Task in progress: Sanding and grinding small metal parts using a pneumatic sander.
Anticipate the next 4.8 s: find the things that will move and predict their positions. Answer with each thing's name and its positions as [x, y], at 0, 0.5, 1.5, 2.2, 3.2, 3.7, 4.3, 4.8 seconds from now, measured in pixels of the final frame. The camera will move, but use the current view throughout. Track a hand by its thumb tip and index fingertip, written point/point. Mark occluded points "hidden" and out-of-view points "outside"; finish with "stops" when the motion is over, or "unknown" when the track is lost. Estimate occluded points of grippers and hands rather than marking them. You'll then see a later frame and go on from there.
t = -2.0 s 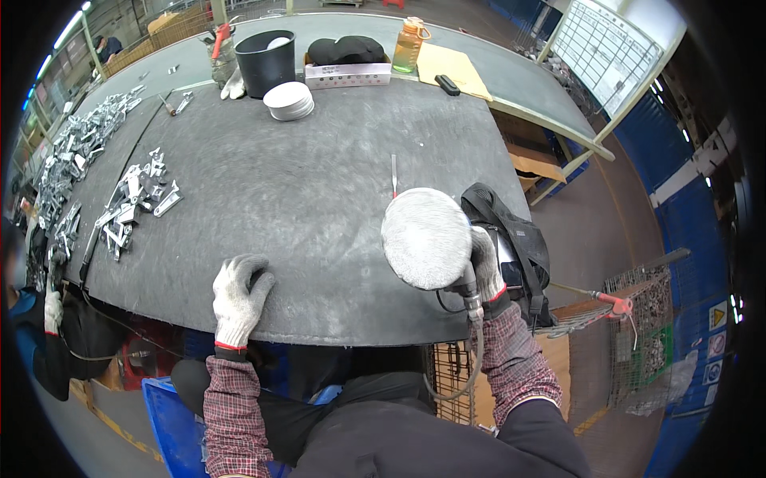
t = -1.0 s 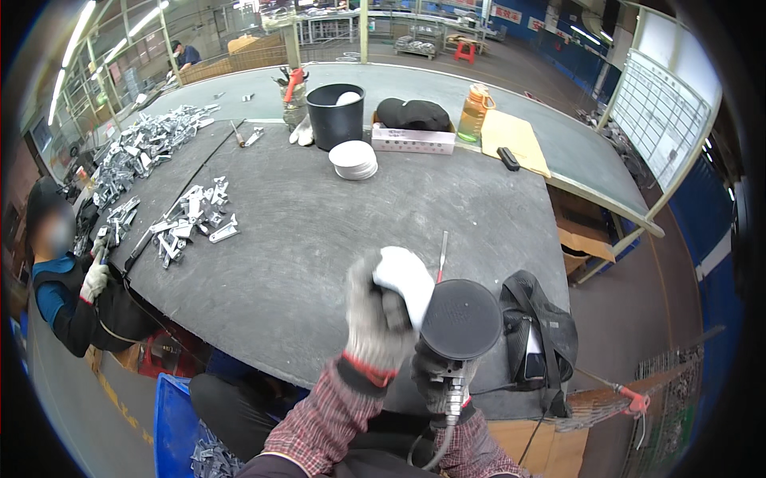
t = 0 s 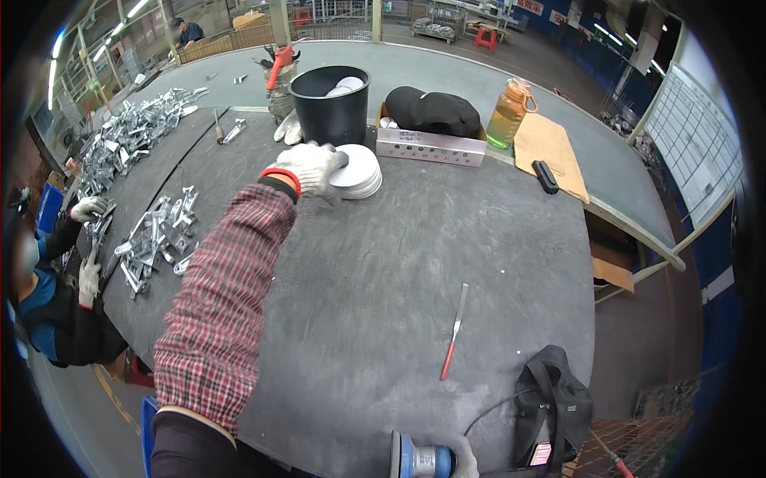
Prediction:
blue pneumatic sander: [419, 458] [420, 453] [265, 421] [248, 425] [251, 421] [263, 425] [253, 421] [345, 416]
fresh pale blue sanding disc: [353, 165] [274, 137] [196, 403] [208, 410] [206, 403] [206, 421] [206, 405] [306, 426]
left hand: [330, 192]/[336, 163] [277, 154]/[273, 149] [172, 371]/[259, 346] [195, 390]/[293, 377] [197, 391]/[285, 373] [194, 396]/[286, 370] [197, 401]/[293, 379] [192, 286]/[175, 268]
right hand: outside/[427, 435] [415, 470]/[432, 425] [284, 438]/[264, 403] [267, 447]/[242, 413] [269, 441]/[247, 409] [278, 440]/[262, 410] [271, 441]/[250, 409] [352, 427]/[351, 388]

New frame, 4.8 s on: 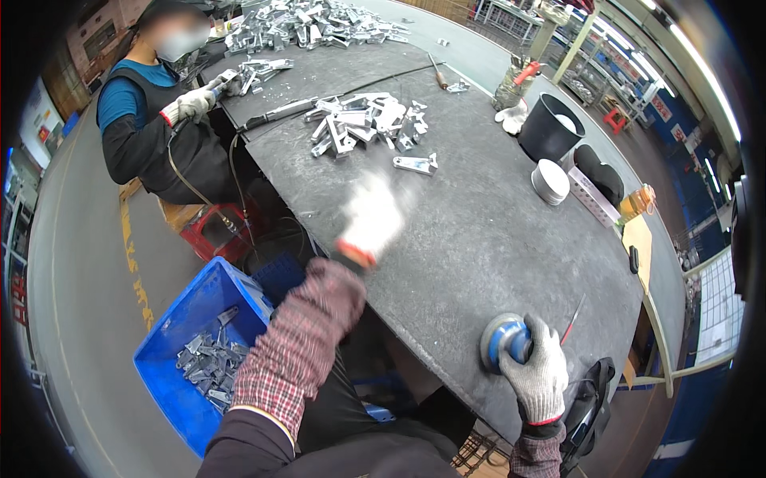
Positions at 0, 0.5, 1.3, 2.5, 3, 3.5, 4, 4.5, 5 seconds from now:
blue pneumatic sander: [506, 343] [502, 346] [477, 335] [475, 355] [498, 387] [481, 378] [471, 363] [447, 390] [496, 366]
fresh pale blue sanding disc: [485, 341] [485, 344] [457, 331] [455, 350] [479, 383] [458, 377] [451, 364] [427, 390] [477, 364]
L-shaped metal bracket: hidden [428, 248] hidden [456, 324] [442, 328] [418, 364] [431, 371] [426, 364] [435, 366]
left hand: [407, 183]/[384, 159] [423, 226]/[426, 204] [449, 310]/[442, 303] [451, 312]/[445, 304] [429, 334]/[423, 323] [404, 378]/[397, 370] [417, 380]/[405, 374] [409, 377]/[410, 372] [429, 389]/[423, 366]
right hand: [505, 355]/[528, 320] [502, 353]/[521, 322] [483, 352]/[487, 308] [485, 375]/[487, 333] [501, 401]/[516, 362] [490, 393]/[497, 349] [477, 382]/[471, 337] [458, 406]/[447, 358] [499, 382]/[500, 348]

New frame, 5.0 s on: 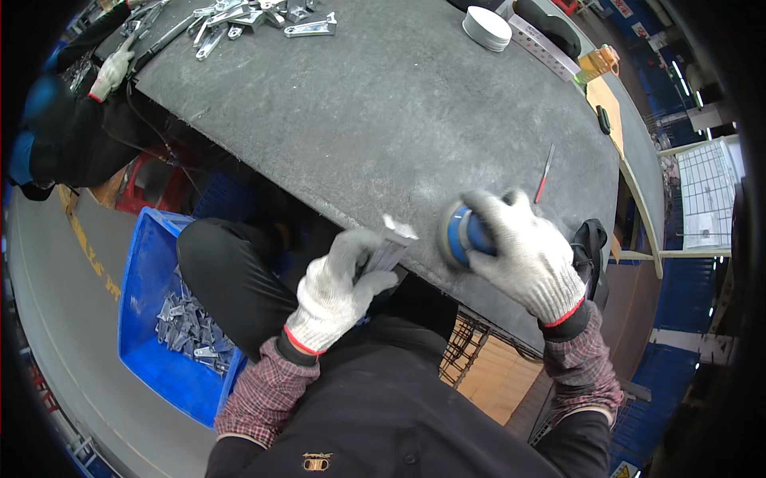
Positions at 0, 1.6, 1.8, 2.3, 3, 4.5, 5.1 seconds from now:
blue pneumatic sander: [467, 234] [465, 235] [487, 252] [445, 213] [462, 229] [432, 223] [431, 246]
fresh pale blue sanding disc: [442, 234] [440, 232] [462, 247] [402, 210] [433, 225] [404, 222] [401, 247]
L-shaped metal bracket: [390, 245] [396, 217] [425, 226] [381, 208] [397, 217] [525, 113] [525, 113]
L-shaped metal bracket: [311, 27] [311, 27] [311, 27] [311, 27] [311, 27] [389, 223] [396, 216]
left hand: [390, 276]/[374, 247] [382, 226]/[382, 191] [406, 237]/[416, 212] [388, 218]/[388, 194] [413, 227]/[411, 208] [382, 218]/[380, 205] [381, 215]/[383, 201]
right hand: [475, 256]/[466, 211] [473, 252]/[479, 202] [491, 265]/[503, 219] [451, 234]/[464, 171] [468, 251]/[473, 197] [446, 251]/[438, 191] [447, 279]/[437, 220]

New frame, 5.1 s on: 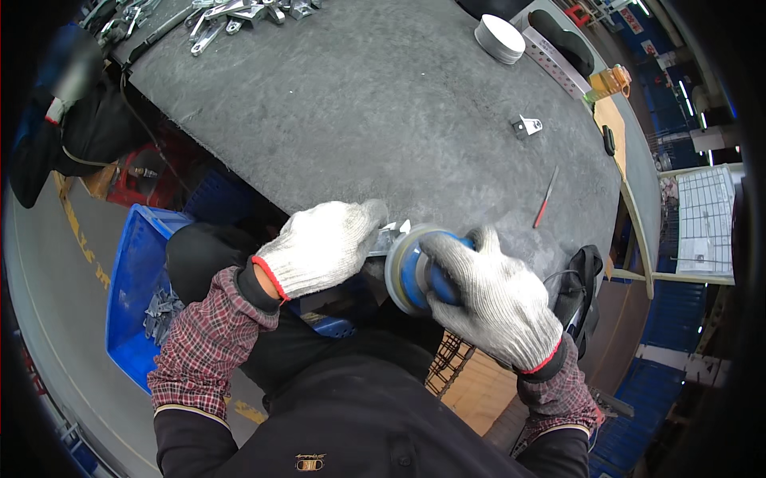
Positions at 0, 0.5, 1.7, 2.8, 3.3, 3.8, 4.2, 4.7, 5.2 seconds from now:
blue pneumatic sander: [421, 270] [415, 249] [393, 284] [412, 302] [494, 271] [495, 260] [406, 231] [471, 231] [451, 243]
fresh pale blue sanding disc: [390, 269] [383, 245] [362, 283] [387, 304] [470, 266] [470, 258] [375, 232] [445, 227] [423, 240]
L-shaped metal bracket: [387, 239] [374, 249] hidden [386, 264] [433, 222] [409, 212] [406, 217] [403, 222] hidden
left hand: [371, 231]/[374, 215] [371, 227]/[374, 214] [404, 282]/[378, 253] [388, 287]/[366, 277] [401, 233]/[410, 215] [392, 223]/[389, 181] [372, 216]/[381, 197] [380, 236]/[385, 204] [394, 224]/[399, 208]
right hand: [436, 304]/[430, 243] [427, 284]/[422, 220] [409, 322]/[396, 260] [431, 326]/[408, 265] [494, 288]/[510, 241] [498, 272]/[518, 229] [422, 262]/[415, 194] [479, 247]/[485, 199] [464, 265]/[470, 202]

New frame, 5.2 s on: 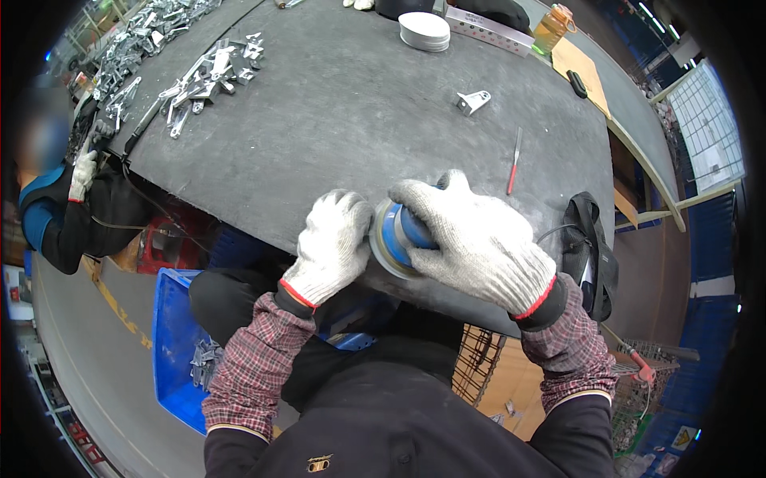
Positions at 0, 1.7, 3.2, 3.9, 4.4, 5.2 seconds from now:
blue pneumatic sander: [402, 233] [481, 243] [409, 254] [458, 263] [408, 256] [406, 250]
fresh pale blue sanding disc: [375, 237] [456, 247] [381, 256] [432, 263] [382, 258] [387, 259]
L-shaped metal bracket: hidden hidden [367, 244] [371, 241] [365, 222] [375, 240]
left hand: [367, 233]/[366, 217] [291, 62]/[283, 40] [350, 232]/[350, 223] [347, 230]/[345, 225] [344, 226]/[341, 214] [363, 249]/[365, 234]
right hand: [421, 249]/[408, 191] [488, 262]/[493, 214] [429, 282]/[410, 224] [464, 279]/[458, 225] [424, 274]/[404, 228] [415, 273]/[392, 226]

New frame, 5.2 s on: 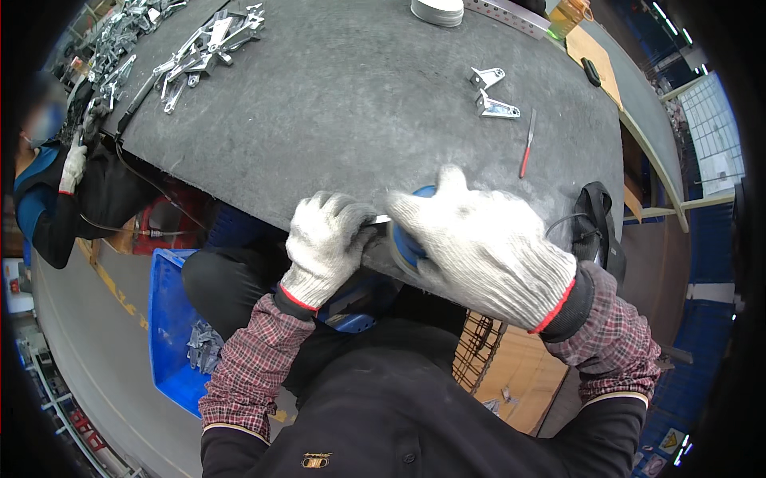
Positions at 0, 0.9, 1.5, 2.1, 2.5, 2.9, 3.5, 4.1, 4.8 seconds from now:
blue pneumatic sander: [413, 233] [437, 239] [475, 237] [432, 223] [429, 230] [373, 236] [469, 227] [475, 227] [374, 263]
fresh pale blue sanding disc: [393, 243] [408, 241] [449, 236] [391, 226] [394, 235] [339, 238] [439, 227] [449, 226] [344, 265]
L-shaped metal bracket: [378, 220] [394, 221] [404, 223] [381, 219] [365, 217] [341, 236] [378, 205] [378, 215] hidden
left hand: [365, 229]/[368, 213] [390, 223]/[397, 185] [392, 236]/[393, 187] [380, 227]/[386, 204] [372, 229]/[370, 208] [355, 233]/[351, 211] [370, 228]/[362, 212] [349, 220]/[373, 209] [381, 272]/[374, 278]
right hand: [422, 258]/[399, 206] [452, 263]/[445, 200] [485, 250]/[485, 199] [442, 245]/[442, 176] [435, 247]/[437, 186] [396, 266]/[385, 203] [475, 245]/[479, 193] [481, 245]/[489, 191] [405, 297]/[376, 243]

